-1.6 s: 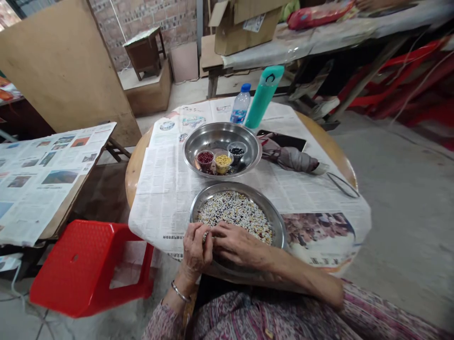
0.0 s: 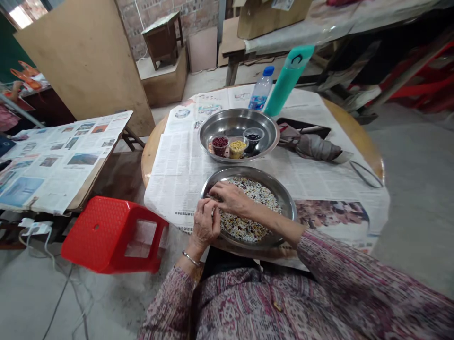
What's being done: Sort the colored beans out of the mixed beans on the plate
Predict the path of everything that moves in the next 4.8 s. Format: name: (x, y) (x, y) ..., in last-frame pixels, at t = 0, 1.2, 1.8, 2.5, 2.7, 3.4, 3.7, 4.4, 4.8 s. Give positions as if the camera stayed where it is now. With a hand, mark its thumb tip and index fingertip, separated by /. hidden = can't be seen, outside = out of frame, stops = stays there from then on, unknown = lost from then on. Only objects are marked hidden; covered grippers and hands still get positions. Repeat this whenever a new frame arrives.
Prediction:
left hand: (216, 210)/(220, 205) (217, 209)/(221, 207) (217, 210)/(222, 207) (216, 211)/(220, 207) (216, 212)/(221, 207) (218, 213)/(222, 207) (219, 212)/(223, 207) (247, 218)/(249, 208) (245, 190)/(250, 185)
right hand: (213, 201)/(211, 198) (242, 213)/(233, 208) (241, 202)/(234, 204) (248, 202)/(244, 204) unknown

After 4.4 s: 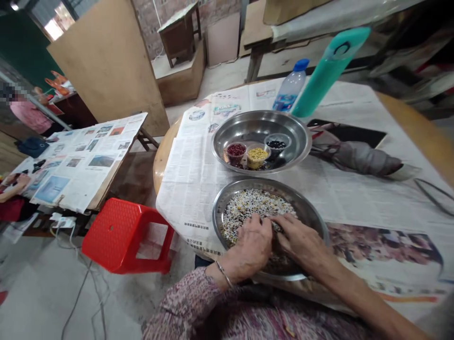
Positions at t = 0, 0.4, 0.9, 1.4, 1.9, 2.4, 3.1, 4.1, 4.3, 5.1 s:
left hand: (264, 236)/(267, 225) (263, 204)/(269, 199) (250, 210)/(258, 210) (242, 226)/(246, 230) (236, 221)/(243, 217) (236, 222)/(243, 219) (276, 252)/(283, 252) (279, 250)/(280, 247) (272, 223)/(276, 223) (296, 235)/(297, 232)
right hand: (279, 227)/(265, 220) (281, 208)/(267, 197) (285, 215)/(274, 204) (274, 245)/(263, 246) (238, 227)/(234, 224) (267, 215)/(258, 209) (296, 229)/(287, 223) (303, 230)/(298, 225) (304, 230)/(299, 225) (326, 234)/(310, 224)

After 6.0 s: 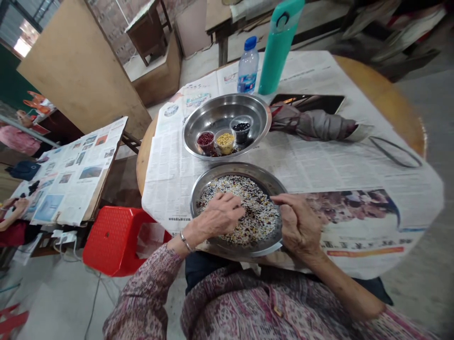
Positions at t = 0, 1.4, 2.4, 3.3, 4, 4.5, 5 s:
left hand: (238, 214)/(240, 215) (240, 199)/(247, 193) (246, 209)/(250, 197) (215, 219)/(215, 223) (206, 217)/(214, 218) stops
right hand: (283, 206)/(270, 202) (280, 205)/(269, 201) (280, 205)/(270, 200) (253, 229)/(252, 232) (213, 215)/(206, 207) (255, 219)/(257, 226) (236, 205)/(234, 211)

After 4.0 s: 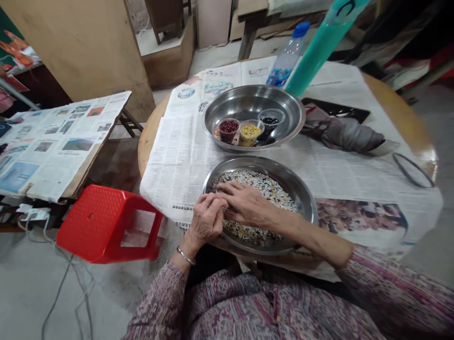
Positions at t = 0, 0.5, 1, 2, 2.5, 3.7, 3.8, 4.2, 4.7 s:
right hand: (223, 207)/(215, 198) (271, 216)/(272, 224) (249, 200)/(245, 206) unknown

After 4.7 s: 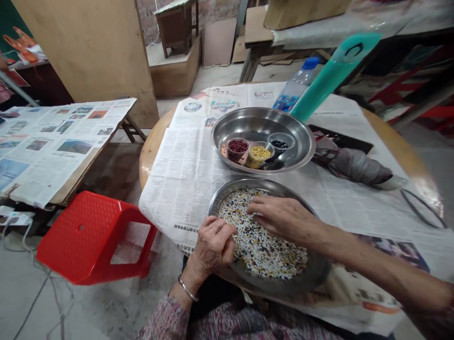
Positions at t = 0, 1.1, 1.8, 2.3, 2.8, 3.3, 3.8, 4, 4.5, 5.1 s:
left hand: (230, 235)/(239, 238) (230, 236)/(239, 238) (227, 232)/(237, 235) (229, 231)/(236, 228) (232, 232)/(238, 232) stops
right hand: (253, 211)/(250, 216) (240, 142)/(239, 142) (248, 216)/(240, 216) (243, 229)/(241, 233) unknown

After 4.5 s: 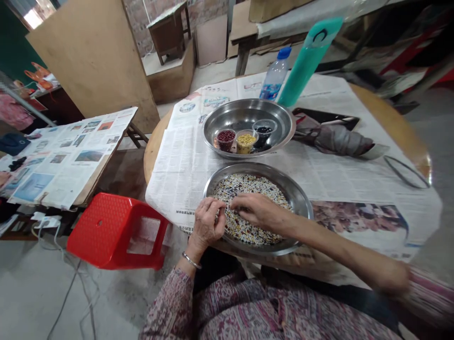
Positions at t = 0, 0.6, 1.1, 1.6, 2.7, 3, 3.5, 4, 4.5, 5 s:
left hand: (221, 210)/(227, 209) (222, 209)/(227, 210) (222, 210)/(227, 210) (235, 225)/(236, 218) (266, 206)/(252, 179) (276, 220)/(278, 216) (232, 213)/(234, 215) (228, 214)/(232, 214) (229, 213)/(226, 223) (231, 213)/(229, 219)
right hand: (238, 211)/(232, 214) (240, 199)/(238, 190) (243, 218)/(237, 223) (271, 219)/(265, 218) (280, 213)/(273, 209) (287, 215)/(278, 209) (277, 215)/(272, 214) (250, 214)/(240, 216) (232, 220)/(227, 218) (272, 227)/(275, 235)

